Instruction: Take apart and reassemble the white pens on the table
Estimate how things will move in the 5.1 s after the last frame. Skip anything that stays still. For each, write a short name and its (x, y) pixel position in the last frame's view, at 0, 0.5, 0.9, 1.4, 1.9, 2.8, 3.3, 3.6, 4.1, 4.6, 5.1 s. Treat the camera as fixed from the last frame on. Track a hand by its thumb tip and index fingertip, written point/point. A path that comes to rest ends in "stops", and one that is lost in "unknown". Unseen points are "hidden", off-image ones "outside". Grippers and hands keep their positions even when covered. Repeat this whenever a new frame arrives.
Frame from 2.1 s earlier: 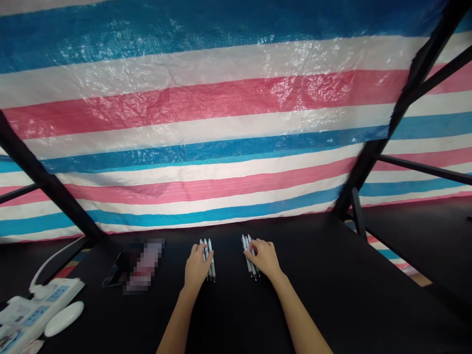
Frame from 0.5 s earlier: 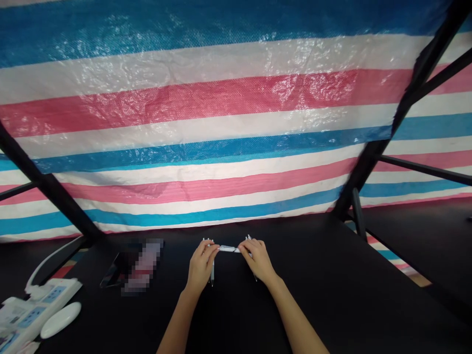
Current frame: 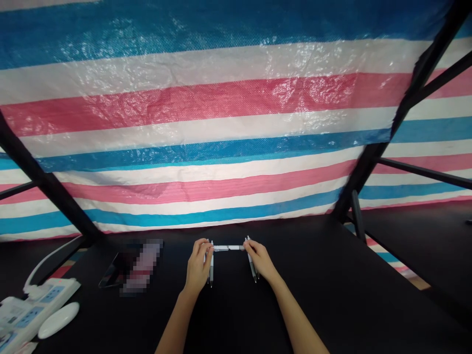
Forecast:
white pen with grey grip: (229, 248) (228, 250) (228, 248) (227, 248) (227, 248) (228, 245) (225, 245) (220, 245) (216, 243) (218, 244) (222, 245)
left hand: (210, 248)/(213, 247) (211, 247)/(214, 254) (207, 243)/(210, 256) (205, 242)/(208, 256) (206, 242)/(208, 256) (211, 246)/(215, 247) (206, 243)/(210, 248) (198, 240)/(203, 243) (196, 240)/(201, 242) (199, 241)/(202, 241) (204, 242)/(206, 253)
right hand: (245, 241)/(243, 252) (244, 241)/(242, 254) (241, 246)/(238, 245) (243, 245)/(241, 251) (241, 249)/(237, 246) (245, 243)/(241, 245) (246, 243)/(242, 244) (250, 241)/(246, 243) (255, 239)/(251, 241) (253, 240)/(250, 242) (248, 243)/(245, 244)

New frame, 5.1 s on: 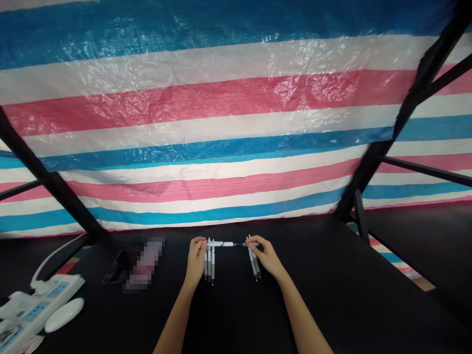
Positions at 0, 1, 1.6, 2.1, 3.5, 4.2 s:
right hand: (249, 242)/(246, 243) (245, 244)/(241, 241) (244, 248)/(245, 239) (247, 242)/(245, 246) (249, 240)/(249, 253) (250, 236)/(255, 256)

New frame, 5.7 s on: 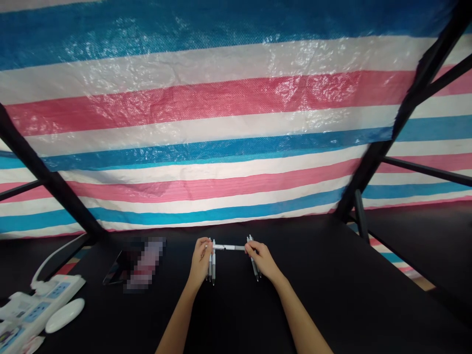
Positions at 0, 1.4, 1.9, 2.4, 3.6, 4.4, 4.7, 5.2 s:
white pen with grey grip: (228, 248) (217, 263) (218, 269) (218, 268) (206, 264) (199, 255) (203, 257) (204, 258)
left hand: (210, 241)/(213, 251) (215, 243)/(212, 231) (218, 246)/(219, 235) (219, 247)/(219, 233) (206, 242)/(206, 233) (203, 244)/(193, 233) (205, 247)/(202, 236) (205, 248)/(205, 242)
right hand: (245, 244)/(246, 256) (265, 229)/(258, 241) (266, 229)/(260, 241) (266, 230)/(260, 241) (268, 230)/(262, 241) (261, 234)/(259, 245) (254, 244)/(255, 250) (256, 248)/(253, 249)

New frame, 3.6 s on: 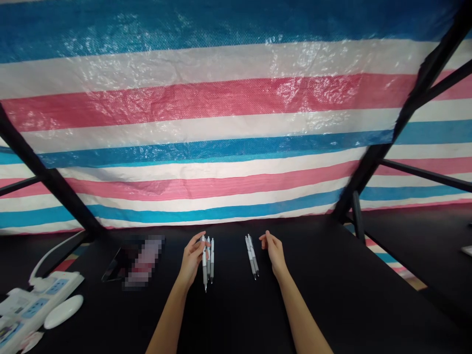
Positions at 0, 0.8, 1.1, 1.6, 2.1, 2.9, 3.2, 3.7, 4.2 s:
white pen with grey grip: (204, 263) (197, 253) (202, 256) (202, 257) (204, 257) (204, 243) (204, 243) hidden hidden
white pen with grey grip: (254, 256) (254, 256) (254, 256) (254, 255) (258, 252) (231, 247) stops
left hand: (205, 241)/(205, 232) (202, 243)/(192, 232) (203, 246)/(201, 235) (204, 246)/(203, 240) (205, 246)/(205, 241) (219, 249)/(223, 247) (220, 250)/(224, 249) (214, 247)/(218, 246) (213, 246)/(217, 250)
right hand: (267, 230)/(260, 241) (259, 233)/(257, 244) (253, 243)/(253, 249) (254, 248)/(251, 248) (258, 245)/(259, 248) (241, 245)/(236, 246) (240, 246)/(236, 250) (246, 240)/(251, 255) (245, 243)/(245, 252)

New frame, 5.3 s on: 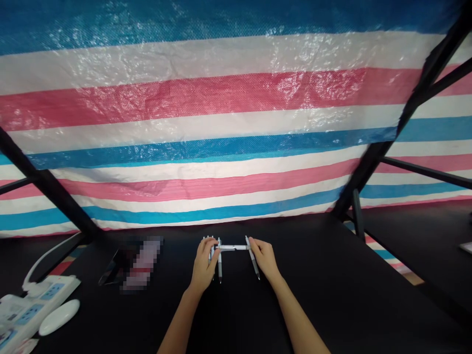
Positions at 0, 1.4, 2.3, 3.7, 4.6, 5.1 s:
white pen with grey grip: (233, 248) (234, 247) (234, 246) (223, 243) (227, 245) (231, 245)
left hand: (216, 249)/(220, 245) (218, 249)/(221, 248) (217, 248)/(220, 248) (202, 240)/(206, 247) (209, 242)/(212, 252) (214, 244)/(216, 252)
right hand: (250, 238)/(257, 254) (251, 237)/(256, 252) (252, 237)/(256, 252) (257, 235)/(256, 241) (253, 238)/(251, 243) (249, 239)/(248, 245)

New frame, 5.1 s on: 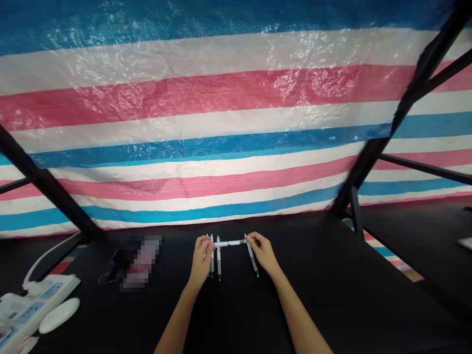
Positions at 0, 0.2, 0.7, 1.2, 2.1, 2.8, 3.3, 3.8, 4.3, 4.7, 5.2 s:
white pen with grey grip: (229, 243) (229, 243) (230, 244) (228, 242) (227, 241) (227, 242) (228, 243) (227, 243) (220, 249) (218, 250) (215, 247)
left hand: (212, 242)/(215, 249) (212, 242)/(216, 249) (212, 242)/(216, 249) (209, 240)/(212, 246) (208, 241)/(212, 246) (208, 240)/(211, 245) (208, 241)/(211, 247) (205, 238)/(210, 244) (208, 238)/(201, 226) (208, 239)/(201, 227) (204, 237)/(197, 227)
right hand: (247, 236)/(246, 242) (247, 236)/(246, 242) (246, 237)/(247, 246) (245, 243)/(246, 239) (246, 239)/(246, 243) (246, 240)/(245, 244) (248, 235)/(256, 256) (245, 236)/(252, 260) (235, 247)/(241, 270) (236, 245)/(237, 265) (268, 225)/(259, 240)

